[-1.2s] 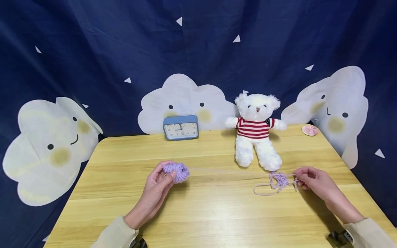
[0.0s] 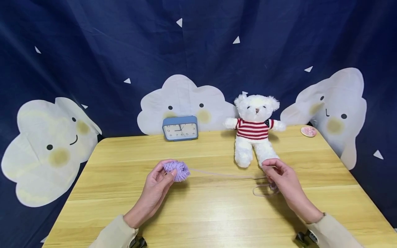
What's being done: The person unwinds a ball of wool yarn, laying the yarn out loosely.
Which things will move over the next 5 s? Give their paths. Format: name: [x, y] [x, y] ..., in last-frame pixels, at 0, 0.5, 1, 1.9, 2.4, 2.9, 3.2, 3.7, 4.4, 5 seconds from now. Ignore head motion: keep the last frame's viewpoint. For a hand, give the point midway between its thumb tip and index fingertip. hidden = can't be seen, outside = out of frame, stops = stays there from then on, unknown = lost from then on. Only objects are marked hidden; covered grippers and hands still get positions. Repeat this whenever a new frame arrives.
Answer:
ball of purple yarn: [177, 171] [179, 171] [179, 171] [175, 168] [174, 169] [176, 172] [176, 175] [174, 171] [175, 170] [170, 166]
left hand: [174, 168] [177, 168] [176, 169] [171, 165] [170, 165] [173, 168] [174, 170] [169, 167] [171, 168] [165, 161]
right hand: [262, 167] [225, 172] [209, 178] [229, 191] [245, 184] [266, 174] [273, 172] [274, 176] [280, 181] [285, 187]

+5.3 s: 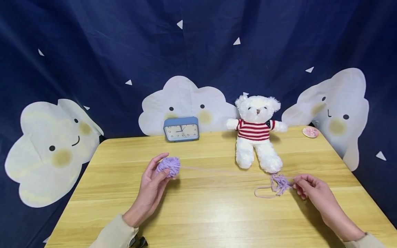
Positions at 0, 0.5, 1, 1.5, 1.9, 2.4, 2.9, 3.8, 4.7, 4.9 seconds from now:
ball of purple yarn: [169, 167] [173, 169] [178, 170] [181, 169] [183, 170] [183, 172] [180, 172] [176, 172] [175, 168] [177, 168]
left hand: [167, 162] [170, 166] [177, 167] [179, 168] [182, 169] [182, 172] [176, 170] [172, 170] stops
right hand: [294, 182] [296, 179] [291, 178] [266, 172] [231, 177] [233, 180] [254, 178] [288, 174] [287, 177] [286, 172]

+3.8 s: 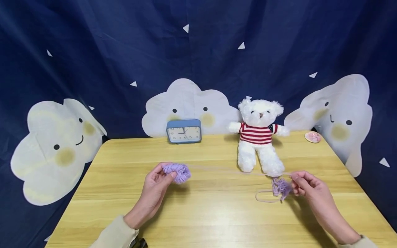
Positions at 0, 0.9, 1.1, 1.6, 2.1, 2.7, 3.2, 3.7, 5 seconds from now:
right hand: [291, 178] [289, 181] [288, 176] [260, 172] [220, 184] [238, 189] [269, 179] [288, 178] [286, 185]

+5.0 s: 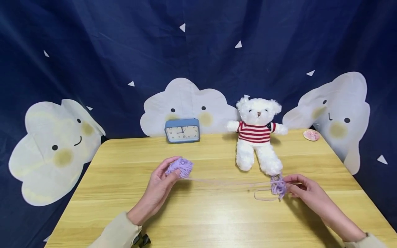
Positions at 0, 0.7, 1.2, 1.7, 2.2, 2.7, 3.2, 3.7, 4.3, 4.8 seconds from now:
ball of purple yarn: [180, 168] [184, 168] [182, 169] [181, 170] [182, 175] [176, 171] [173, 168] [175, 174] [174, 177] [169, 172]
left hand: [179, 166] [180, 171] [179, 171] [179, 172] [180, 174] [172, 172] [167, 170] [174, 171] [181, 175] [173, 173]
right hand: [284, 183] [248, 181] [221, 191] [232, 191] [256, 174] [268, 180] [286, 179] [295, 177] [302, 171] [308, 171]

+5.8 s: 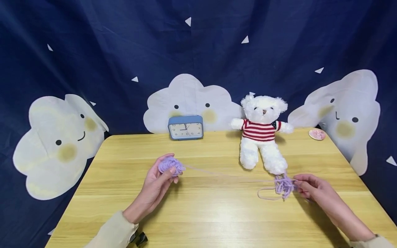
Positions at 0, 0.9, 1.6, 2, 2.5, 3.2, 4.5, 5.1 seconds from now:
right hand: [296, 181] [239, 174] [221, 182] [239, 174] [261, 169] [294, 162] [299, 181] [268, 172]

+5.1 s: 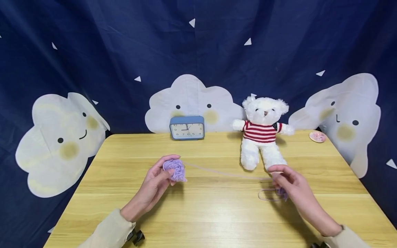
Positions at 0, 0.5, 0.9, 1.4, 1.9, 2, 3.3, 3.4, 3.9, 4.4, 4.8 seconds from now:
right hand: [269, 173] [226, 174] [227, 178] [249, 168] [272, 175] [280, 175] [298, 179] [297, 177] [261, 176] [214, 182] [216, 185]

